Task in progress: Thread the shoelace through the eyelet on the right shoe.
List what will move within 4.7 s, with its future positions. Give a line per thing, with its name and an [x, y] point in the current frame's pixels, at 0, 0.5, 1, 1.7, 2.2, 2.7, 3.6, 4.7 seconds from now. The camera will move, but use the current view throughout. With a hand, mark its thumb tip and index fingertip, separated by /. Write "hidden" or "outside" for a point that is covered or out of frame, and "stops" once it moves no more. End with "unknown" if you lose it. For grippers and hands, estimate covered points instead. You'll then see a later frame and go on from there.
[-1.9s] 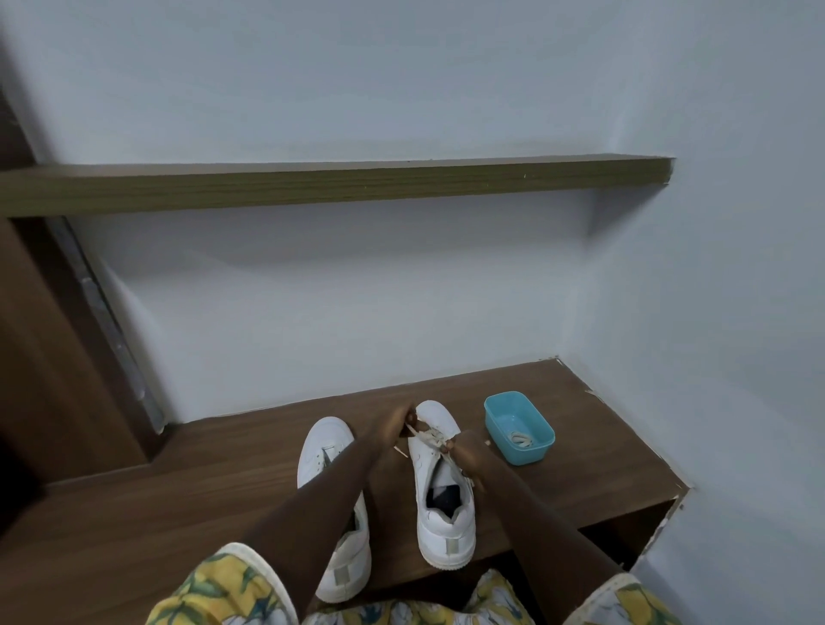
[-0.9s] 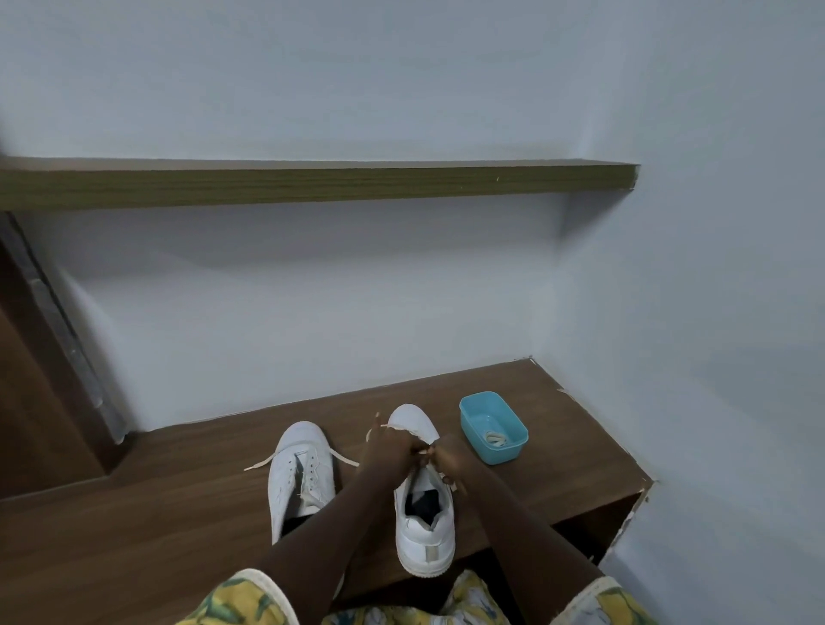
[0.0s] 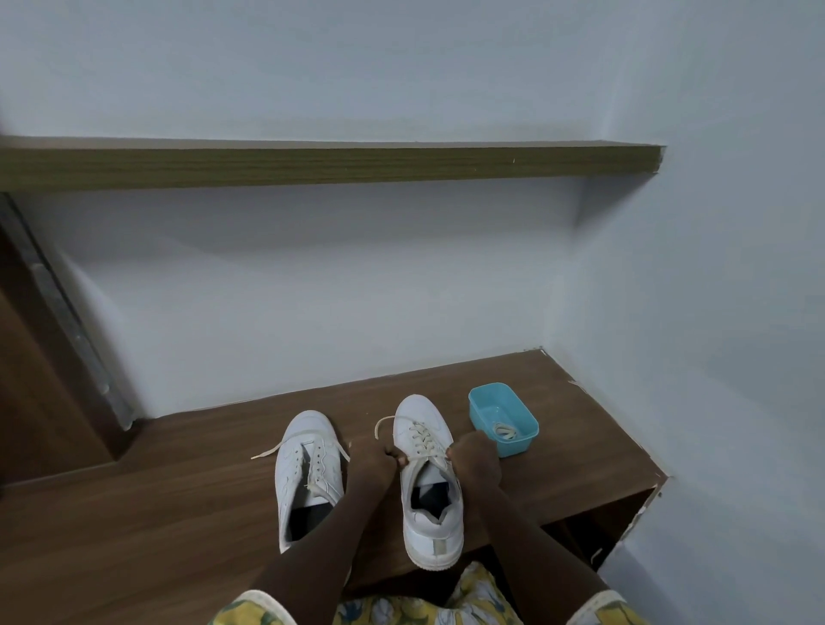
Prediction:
cream shoelace: [424, 445] [429, 444] [433, 430] [430, 427] [429, 427] [430, 424] [424, 438] [423, 438]
left hand: [390, 461]/[402, 469] [397, 425]/[404, 449] [417, 404]/[431, 407] [434, 413]/[441, 425] [424, 414]/[432, 427] [423, 412]/[431, 428] [421, 419]/[425, 429] [421, 420]/[427, 423]
right hand: [458, 446]/[461, 451] [469, 443]/[477, 448] [461, 412]/[461, 417] [426, 396]/[425, 401] [446, 415]/[440, 417] [454, 416]/[431, 406] [431, 433]/[428, 428] [434, 431]/[422, 428]

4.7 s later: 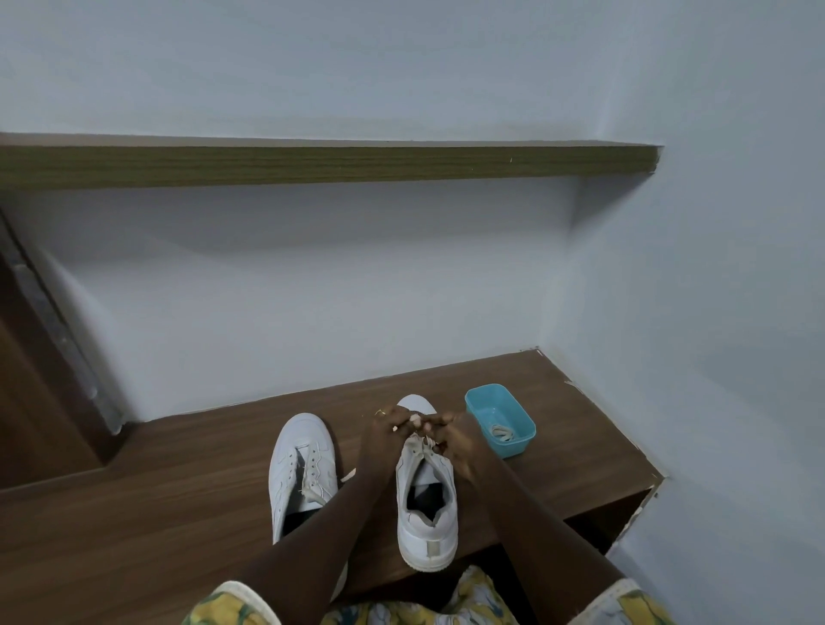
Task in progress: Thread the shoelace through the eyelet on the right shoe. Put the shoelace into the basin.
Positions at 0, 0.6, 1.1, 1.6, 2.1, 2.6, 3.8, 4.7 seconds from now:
white sneaker: [425, 485] [425, 485] [425, 485] [425, 485] [425, 484] [427, 474] [428, 468] [428, 468]
cream shoelace: [501, 432] [501, 432] [501, 432] [501, 432] [501, 432] [501, 432] hidden [452, 391]
left hand: [417, 423]/[423, 426] [378, 433]/[389, 456] [373, 441]/[376, 459] [366, 445]/[375, 460] [407, 471]/[406, 468] [406, 482]/[405, 481] [482, 422]/[488, 407] [468, 386]/[467, 405]
right hand: [431, 434]/[418, 431] [462, 427]/[464, 429] [466, 432]/[471, 420] [470, 433]/[471, 431] [443, 450]/[452, 447] [445, 462]/[441, 451] [497, 424]/[498, 415] [458, 373]/[465, 389]

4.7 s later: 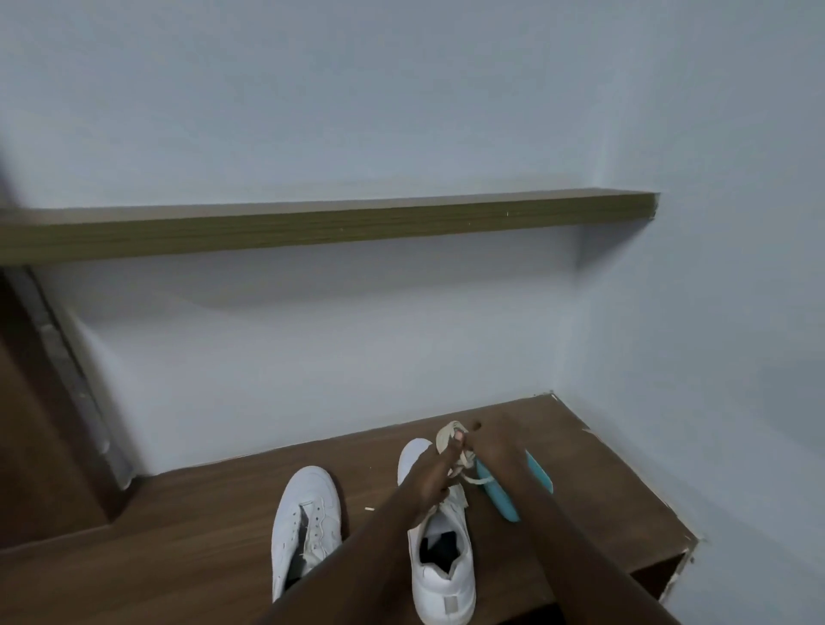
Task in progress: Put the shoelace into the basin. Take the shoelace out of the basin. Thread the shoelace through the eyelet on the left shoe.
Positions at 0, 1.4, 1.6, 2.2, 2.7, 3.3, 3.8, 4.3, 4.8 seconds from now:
white sneaker: [307, 539] [331, 580] [332, 584] [329, 585] [329, 585] [329, 585] [334, 580] stops
cream shoelace: [456, 447] [305, 583] [309, 581] [234, 560] [270, 555] [234, 589] [208, 588] stops
left hand: [474, 440]/[474, 461] [287, 550]/[299, 551] [293, 537]/[303, 533] [232, 562]/[236, 578] [196, 567]/[198, 582] [284, 500]/[285, 510] [303, 523]/[304, 540] [303, 513]/[303, 521] [311, 512]/[305, 518]
right hand: [463, 426]/[470, 444] [362, 582]/[371, 586] [363, 584]/[382, 604] [403, 517]/[378, 513] [371, 481]/[364, 473] [308, 478]/[302, 472] [335, 514]/[336, 510] [332, 514]/[333, 519] [331, 511]/[325, 511]

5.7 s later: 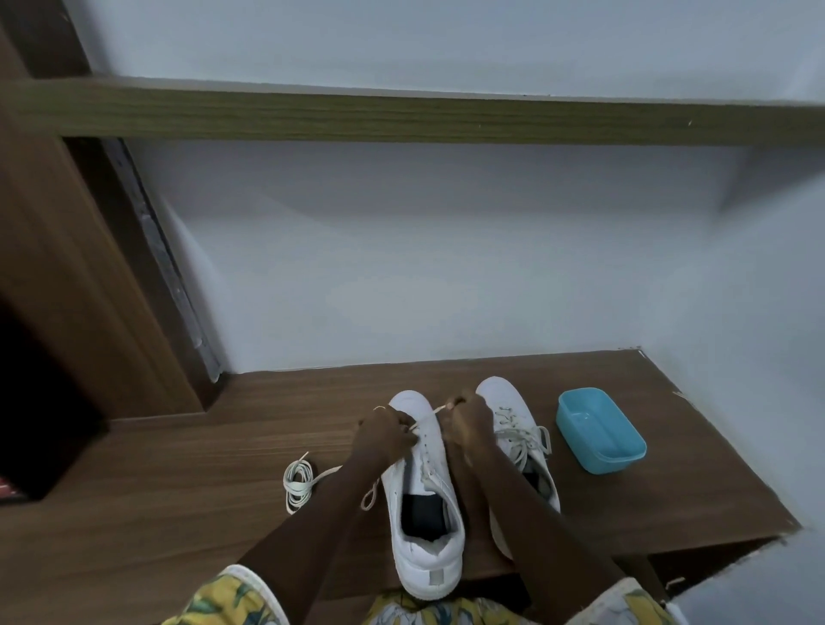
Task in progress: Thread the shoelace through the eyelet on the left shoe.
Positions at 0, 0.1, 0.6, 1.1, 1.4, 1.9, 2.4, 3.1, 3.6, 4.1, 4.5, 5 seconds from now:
left hand: [410, 430]/[413, 426] [403, 431]/[407, 422] [393, 396]/[400, 398] [395, 430]/[408, 427] [396, 430]/[406, 432] [399, 428]/[399, 432] [394, 439]/[405, 434] [390, 433]/[400, 429] [396, 429]/[397, 432] [399, 432]/[406, 440] stops
right hand: [461, 411]/[445, 409] [479, 403]/[466, 393] [412, 416]/[416, 418] [430, 430]/[429, 444] [430, 430]/[432, 431] [423, 432]/[428, 434] [416, 447]/[411, 441] [405, 450]/[417, 450] [408, 439]/[416, 451] [431, 435]/[431, 433] [426, 443]/[421, 437] [412, 425]/[414, 441]

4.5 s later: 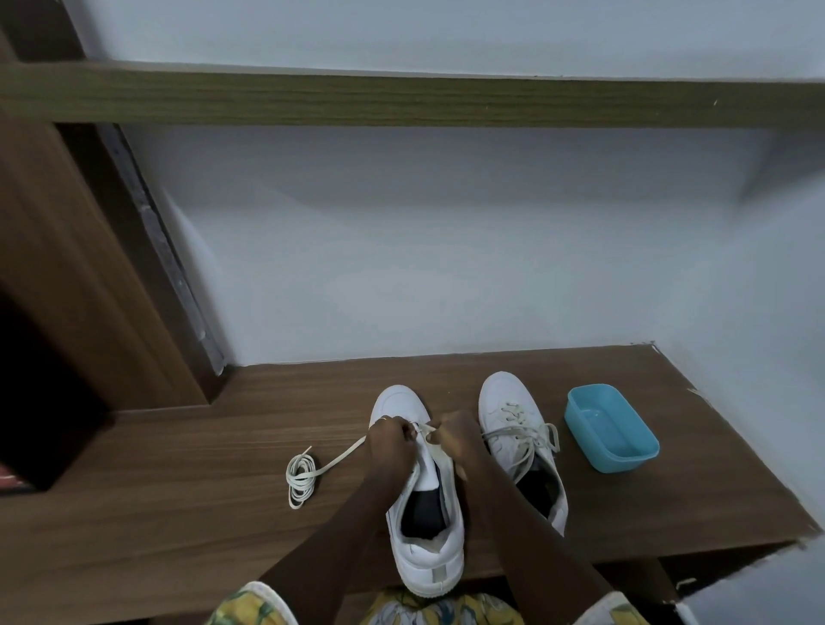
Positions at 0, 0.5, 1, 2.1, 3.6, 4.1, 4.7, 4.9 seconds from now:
cream shoelace: [308, 475] [308, 476] [308, 475] [439, 420] [446, 390] [424, 423] [409, 427] [411, 430]
left hand: [401, 430]/[409, 434] [405, 430]/[412, 437] [403, 428]/[409, 425] [398, 421]/[398, 424] [448, 371]/[445, 374] [393, 437]/[391, 427] [340, 430]/[349, 435] [369, 445]/[372, 450]
right hand: [430, 439]/[426, 433] [416, 421]/[419, 437] [446, 419]/[444, 416] [640, 318]/[637, 313] [419, 416]/[431, 434] [435, 423]/[435, 430] [440, 430]/[440, 428] [438, 420]/[434, 422]

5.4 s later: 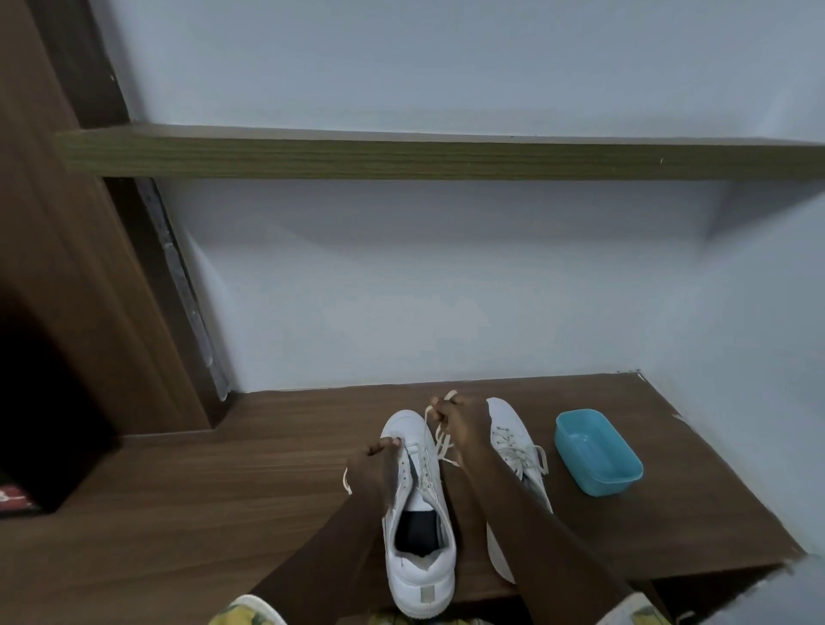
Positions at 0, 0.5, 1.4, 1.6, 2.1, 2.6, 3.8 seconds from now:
white sneaker: [418, 512] [417, 509] [408, 528] stops
cream shoelace: [436, 436] [445, 437] [428, 424] [413, 389] [385, 306] [422, 162] [459, 199]
left hand: [404, 444]/[400, 456] [387, 450]/[386, 445] [351, 350]/[368, 327] [361, 287]/[380, 266] [355, 168]/[380, 133] outside [458, 11]/[462, 3]
right hand: [434, 403]/[436, 417] [436, 402]/[441, 417] [460, 356]/[457, 359] [457, 329]/[454, 333] [452, 221]/[448, 230] outside outside

